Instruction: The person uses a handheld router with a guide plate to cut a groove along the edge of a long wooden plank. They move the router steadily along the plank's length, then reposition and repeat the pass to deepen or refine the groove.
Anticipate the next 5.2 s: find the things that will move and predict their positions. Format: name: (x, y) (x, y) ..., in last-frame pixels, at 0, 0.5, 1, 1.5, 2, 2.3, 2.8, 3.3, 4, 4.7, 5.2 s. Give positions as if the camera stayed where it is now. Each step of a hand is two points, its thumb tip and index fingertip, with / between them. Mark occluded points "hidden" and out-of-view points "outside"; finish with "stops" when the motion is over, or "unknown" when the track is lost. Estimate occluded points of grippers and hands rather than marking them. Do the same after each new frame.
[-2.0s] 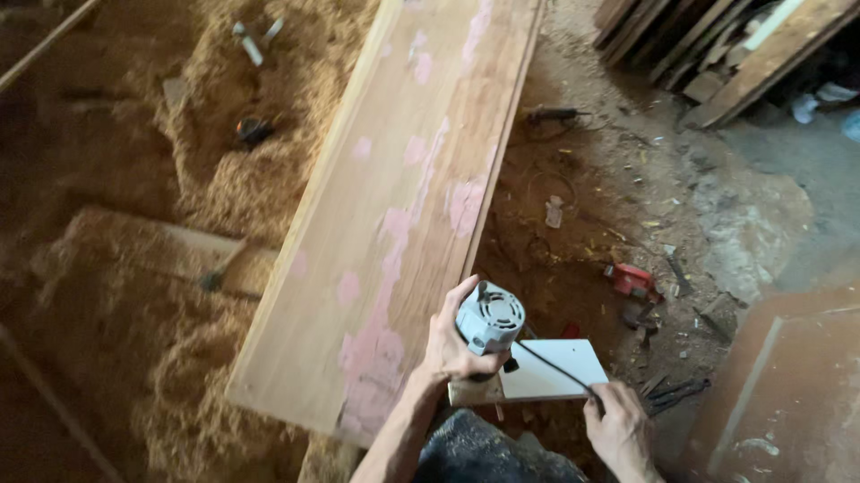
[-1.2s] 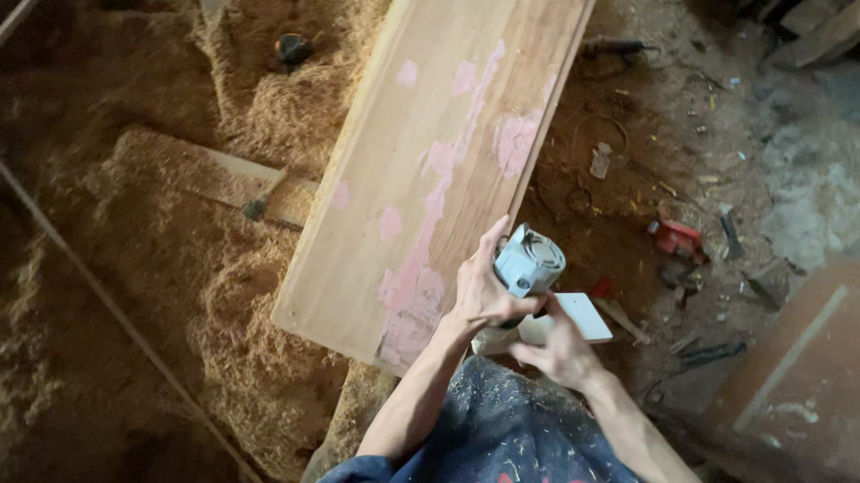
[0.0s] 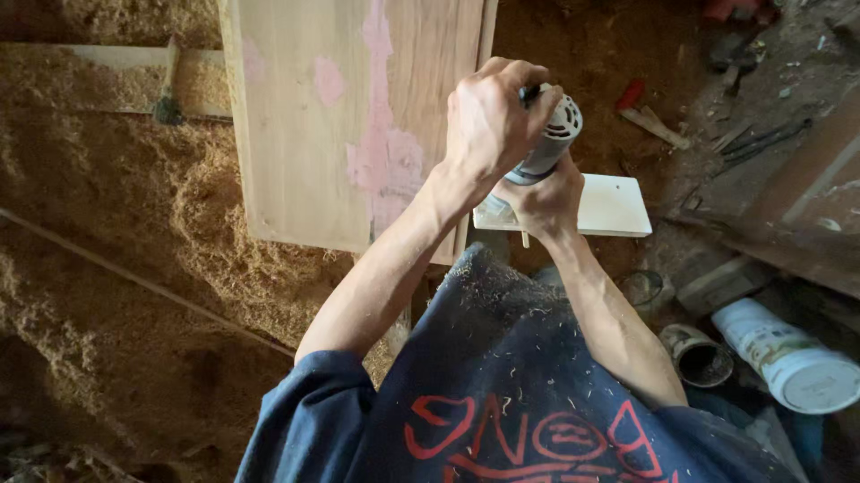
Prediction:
grey handheld router with white guide plate: (537, 154) (529, 149) (510, 128) (439, 223) (428, 268) (423, 284) (422, 286) (428, 273) (426, 271) (426, 259) (426, 247)
left hand: (555, 90)/(542, 75) (528, 91)/(520, 80) (520, 158)/(451, 91) (467, 242)/(451, 203) (446, 291)/(427, 238) (435, 290)/(423, 257) (449, 305)/(419, 254) (436, 263)/(430, 235) (441, 271)/(423, 233) (448, 261)/(428, 224) (438, 240)/(429, 212)
right hand: (490, 177)/(530, 135) (497, 162)/(526, 130) (489, 146)/(516, 114) (435, 260)/(464, 203) (484, 286)/(495, 231) (481, 283)/(489, 241) (480, 283)/(484, 243) (477, 274)/(489, 233) (479, 275)/(486, 240) (481, 266)/(480, 235) (485, 258)/(482, 227)

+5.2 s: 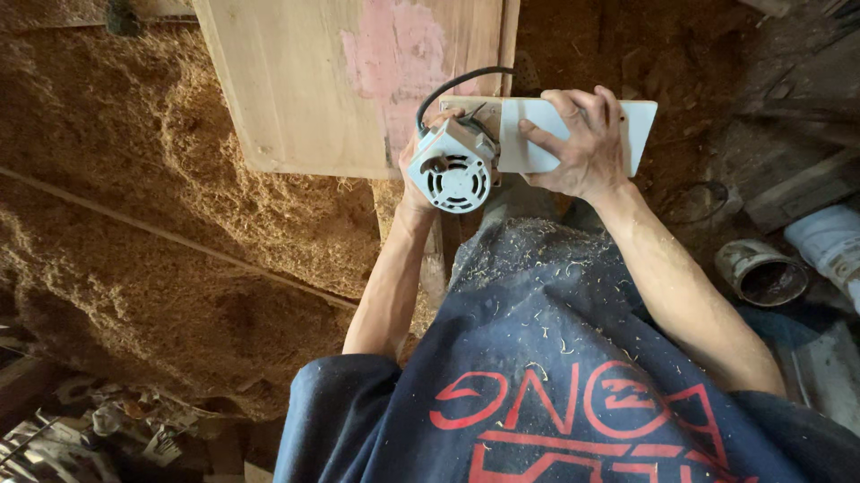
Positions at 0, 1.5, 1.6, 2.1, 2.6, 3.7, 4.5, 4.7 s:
grey handheld router with white guide plate: (454, 161) outside outside outside (462, 146) (453, 125) (462, 62) (463, 50)
left hand: (469, 149)/(455, 113) (487, 10)/outside outside outside (470, 138)/(450, 95) (462, 90)/(469, 65) (482, 63)/(461, 17) (487, 51)/outside
right hand: (528, 170)/(524, 129) (546, 41)/outside (540, 9)/outside (566, 22)/outside (535, 145)/(538, 87) (534, 136)/(530, 85) (544, 89)/(537, 26) (543, 86)/(536, 22)

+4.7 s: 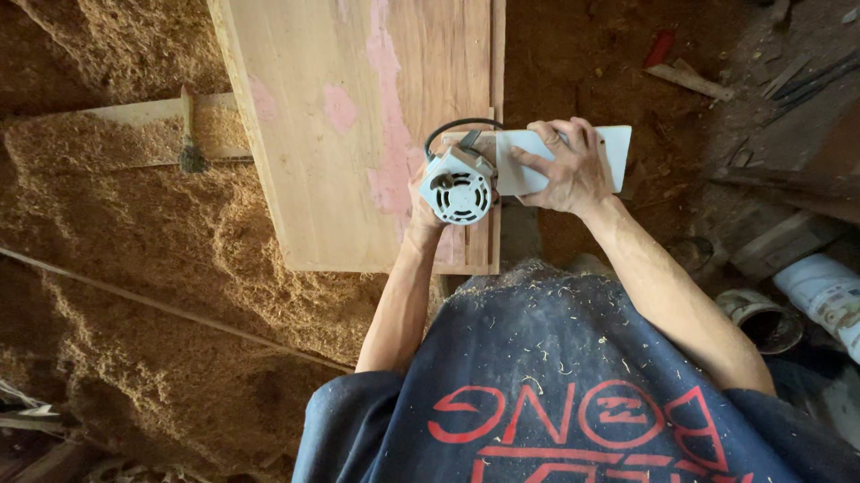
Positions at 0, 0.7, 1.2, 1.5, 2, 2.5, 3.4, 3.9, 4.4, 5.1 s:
grey handheld router with white guide plate: (461, 181) (462, 167) (465, 152) (465, 101) (465, 78) (472, 11) outside outside (461, 1) (465, 1)
left hand: (479, 184)/(457, 147) (479, 169)/(459, 132) (477, 155)/(457, 118) (483, 114)/(449, 61) (487, 90)/(454, 38) (487, 33)/outside outside outside (481, 13)/outside outside
right hand: (526, 200)/(515, 158) (527, 191)/(519, 147) (525, 180)/(519, 132) (528, 131)/(521, 84) (530, 112)/(520, 56) (535, 59)/(531, 7) outside outside (535, 35)/outside (535, 20)/outside

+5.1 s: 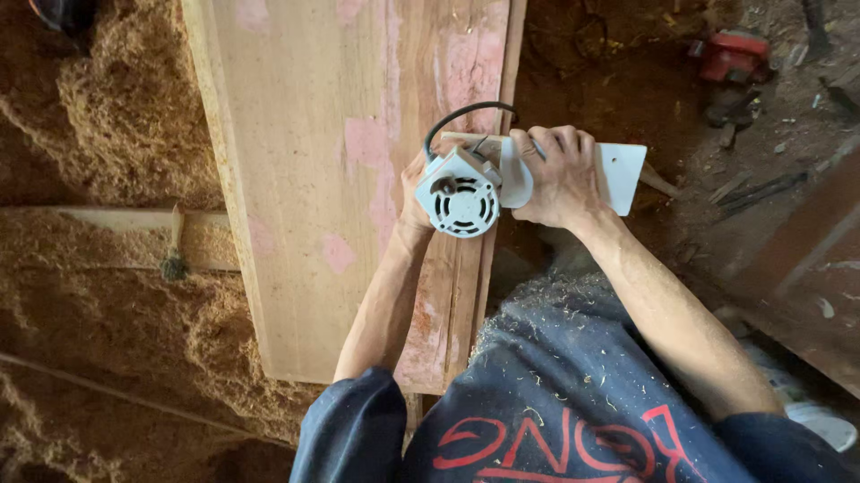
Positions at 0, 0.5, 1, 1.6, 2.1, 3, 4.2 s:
grey handheld router with white guide plate: (464, 189) (484, 112) (480, 75) (480, 71) (636, 111) (686, 46) outside
left hand: (466, 186)/(458, 153) (489, 155)/(468, 89) (501, 108)/(479, 43) (505, 102)/(482, 35) (649, 142)/(596, 92) outside outside
right hand: (524, 207)/(515, 134) (525, 164)/(526, 82) (536, 128)/(532, 32) (538, 124)/(536, 21) (604, 187)/(600, 144) (656, 69)/(677, 29) outside

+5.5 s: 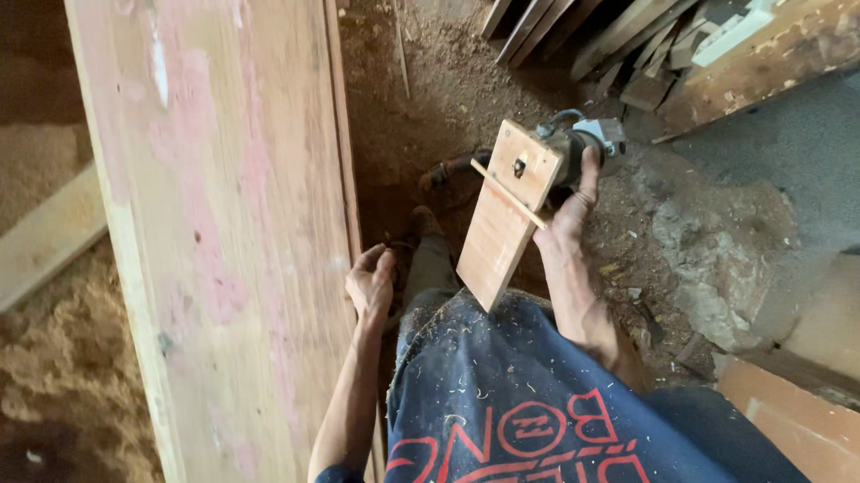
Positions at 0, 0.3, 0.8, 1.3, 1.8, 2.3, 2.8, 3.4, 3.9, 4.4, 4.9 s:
grey handheld router with white guide plate: (555, 161) (514, 121) (531, 86) (521, 69) (454, 91) (406, 73) (408, 102) (408, 66) (364, 24) (369, 113) (342, 13)
left hand: (388, 254)/(382, 247) (392, 214)/(391, 210) (390, 175)/(388, 172) (374, 144)/(368, 137) outside outside (451, 1)/outside (417, 110)/(385, 50) (368, 63)/outside (363, 122)/(347, 34) (348, 26)/outside
right hand: (591, 159)/(563, 150) (547, 110)/(524, 108) (566, 62)/(539, 53) (546, 38)/(515, 41) (462, 100)/(454, 92) (386, 77)/(406, 68) (398, 95)/(422, 84) (355, 104)/(386, 75) (418, 79)/(440, 29) (459, 57)/(473, 74) (391, 93)/(408, 52)

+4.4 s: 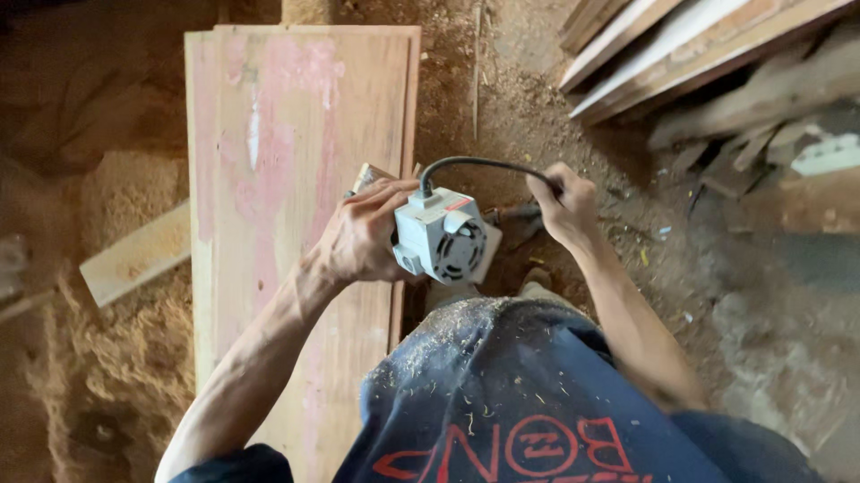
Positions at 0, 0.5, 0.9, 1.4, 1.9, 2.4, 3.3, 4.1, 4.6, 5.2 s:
grey handheld router with white guide plate: (433, 233) (424, 128) (393, 19) (379, 30) (384, 30) (384, 45) (370, 73) (368, 122) (367, 124) (384, 16)
left hand: (425, 261)/(422, 191) (427, 154)/(403, 81) (404, 26)/outside (390, 27)/outside (391, 33)/outside (388, 45)/(382, 22) (389, 87)/(379, 46) (391, 137)/(383, 103) (384, 125)/(373, 103) (390, 24)/outside
right hand: (531, 176)/(542, 187) (458, 194)/(481, 160) (462, 88)/(465, 8) (461, 91)/(458, 8) (458, 99)/(454, 20) (460, 106)/(458, 35) (452, 122)/(447, 48) (447, 155)/(444, 86) (444, 147)/(440, 77) (460, 89)/(455, 13)

